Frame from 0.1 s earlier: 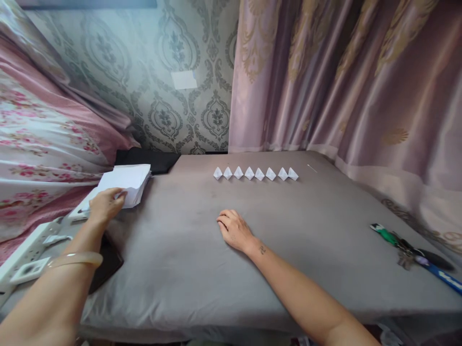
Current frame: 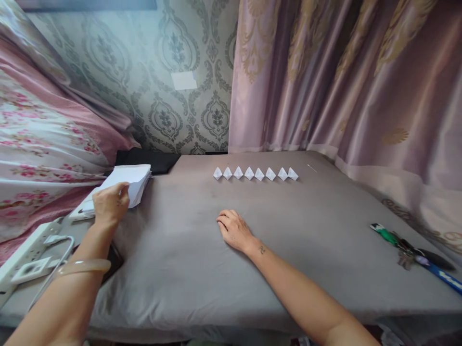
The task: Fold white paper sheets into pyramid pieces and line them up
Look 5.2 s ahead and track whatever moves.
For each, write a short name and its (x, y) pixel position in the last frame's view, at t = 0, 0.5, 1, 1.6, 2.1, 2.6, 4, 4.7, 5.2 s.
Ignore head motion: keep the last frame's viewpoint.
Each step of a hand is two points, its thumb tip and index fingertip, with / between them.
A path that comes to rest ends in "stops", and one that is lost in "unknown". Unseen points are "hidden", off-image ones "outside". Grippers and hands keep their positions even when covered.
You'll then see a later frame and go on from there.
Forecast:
white paper sheet: (115, 185) (220, 209) (223, 211) (224, 196) (225, 220) (224, 219) (225, 204) stops
left hand: (128, 188)/(130, 185) (231, 233)/(237, 231) (208, 238)/(218, 218) (207, 201)/(207, 207) (208, 213)/(212, 204) (203, 220)/(213, 220) (209, 211)/(214, 207) (225, 212)/(228, 202) (229, 213)/(232, 211)
right hand: (220, 223)/(215, 224) (244, 220)/(232, 205) (249, 223)/(234, 214) (246, 195)/(243, 197) (242, 213)/(238, 213) (240, 217)/(237, 212) (237, 211)/(229, 206) (237, 219)/(231, 211) (242, 216)/(237, 217)

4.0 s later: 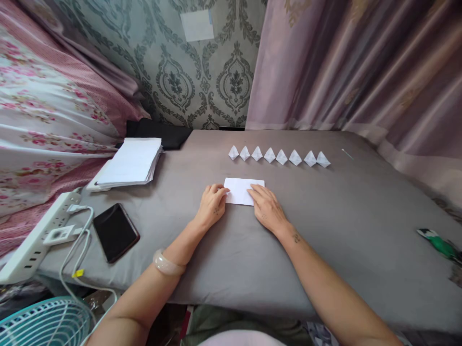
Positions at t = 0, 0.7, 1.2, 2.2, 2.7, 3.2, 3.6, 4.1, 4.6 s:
left hand: (224, 197)/(229, 192) (241, 198)/(244, 187) (246, 201)/(249, 198) (241, 193)/(244, 192) (229, 202)/(239, 199) (237, 199)/(236, 201) (236, 194)/(234, 200) stops
right hand: (256, 199)/(246, 192) (255, 208)/(249, 199) (261, 206)/(254, 205) (259, 193)/(262, 184) (261, 197)/(257, 199) (263, 202)/(262, 202) stops

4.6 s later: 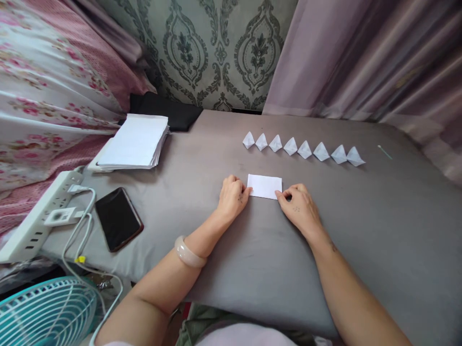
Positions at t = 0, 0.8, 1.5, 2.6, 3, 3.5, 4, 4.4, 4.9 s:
white paper sheet: (264, 186) (267, 187) (266, 188) (267, 188) (267, 188) (255, 178) stops
left hand: (249, 188)/(245, 194) (249, 190)/(255, 179) (250, 190)/(254, 180) (251, 195)/(249, 182) (252, 194)/(251, 189) (249, 194)/(252, 195) (242, 199)/(247, 198) (245, 192)/(245, 194) (246, 192)/(243, 195)
right hand: (277, 192)/(282, 200) (246, 207)/(256, 189) (270, 214)/(280, 196) (280, 212)/(274, 199) (281, 212)/(274, 198) (276, 198)/(266, 182) (267, 198)/(263, 197) (269, 189)/(270, 195) (268, 189)/(272, 196)

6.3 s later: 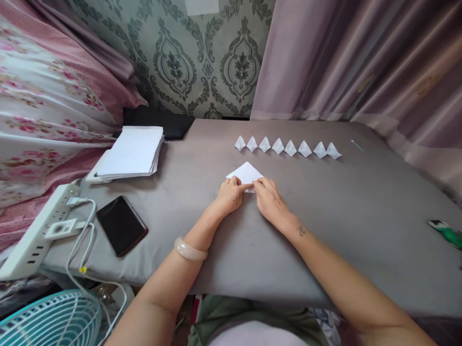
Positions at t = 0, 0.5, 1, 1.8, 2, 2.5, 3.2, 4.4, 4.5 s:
white paper sheet: (246, 176) (247, 178) (240, 184) (247, 181) stops
left hand: (241, 191)/(252, 187) (231, 180)/(227, 180) (238, 203)/(240, 196) (246, 193)/(247, 193) (247, 191)/(244, 191) (246, 191)/(244, 191) (239, 182)/(237, 186) (237, 185)/(233, 186) (237, 185)/(232, 185)
right hand: (258, 191)/(251, 186) (250, 196)/(246, 187) (250, 192)/(245, 191) (264, 196)/(250, 198) stops

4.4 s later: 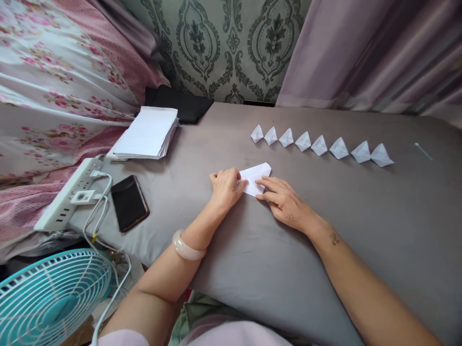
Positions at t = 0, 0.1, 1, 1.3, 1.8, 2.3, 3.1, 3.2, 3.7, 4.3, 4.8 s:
white paper sheet: (254, 178) (254, 177) (254, 180) (252, 180) (251, 181) (260, 183) (253, 180) (252, 179) (249, 179) (250, 186) (255, 184)
left hand: (245, 181)/(240, 181) (245, 181)/(239, 180) (248, 190)/(248, 190) (249, 201)/(247, 185) (231, 186)/(229, 173) (254, 189)/(261, 188) (257, 197)/(257, 195) (256, 197)/(257, 194) (256, 198)/(256, 193) (236, 179)/(242, 175) (240, 177)/(243, 178)
right hand: (270, 198)/(255, 200) (270, 198)/(255, 200) (261, 206)/(250, 199) (260, 204)/(251, 202) (260, 205)/(250, 202) (259, 209)/(249, 201) (267, 176)/(257, 171) (267, 176)/(257, 171) (261, 181)/(256, 177) (257, 182)/(251, 182) (272, 183)/(266, 182)

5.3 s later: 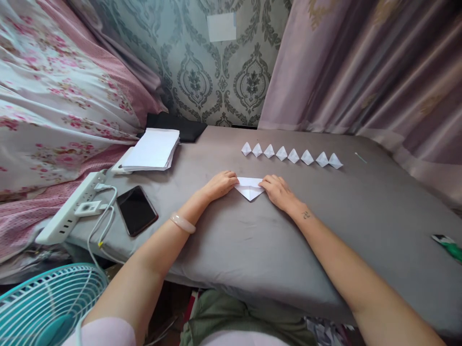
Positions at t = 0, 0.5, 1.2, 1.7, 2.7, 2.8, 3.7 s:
left hand: (236, 184)/(239, 187) (227, 189)/(237, 190) (243, 195)/(241, 190) (243, 186)/(236, 193) (240, 182)/(238, 185) (242, 180)/(240, 181) (242, 186)/(241, 191)
right hand: (266, 188)/(257, 190) (271, 192)/(258, 191) (251, 194)/(253, 185) (262, 187)/(262, 193) (264, 188)/(269, 168) (265, 186)/(270, 170) (273, 189)/(265, 190)

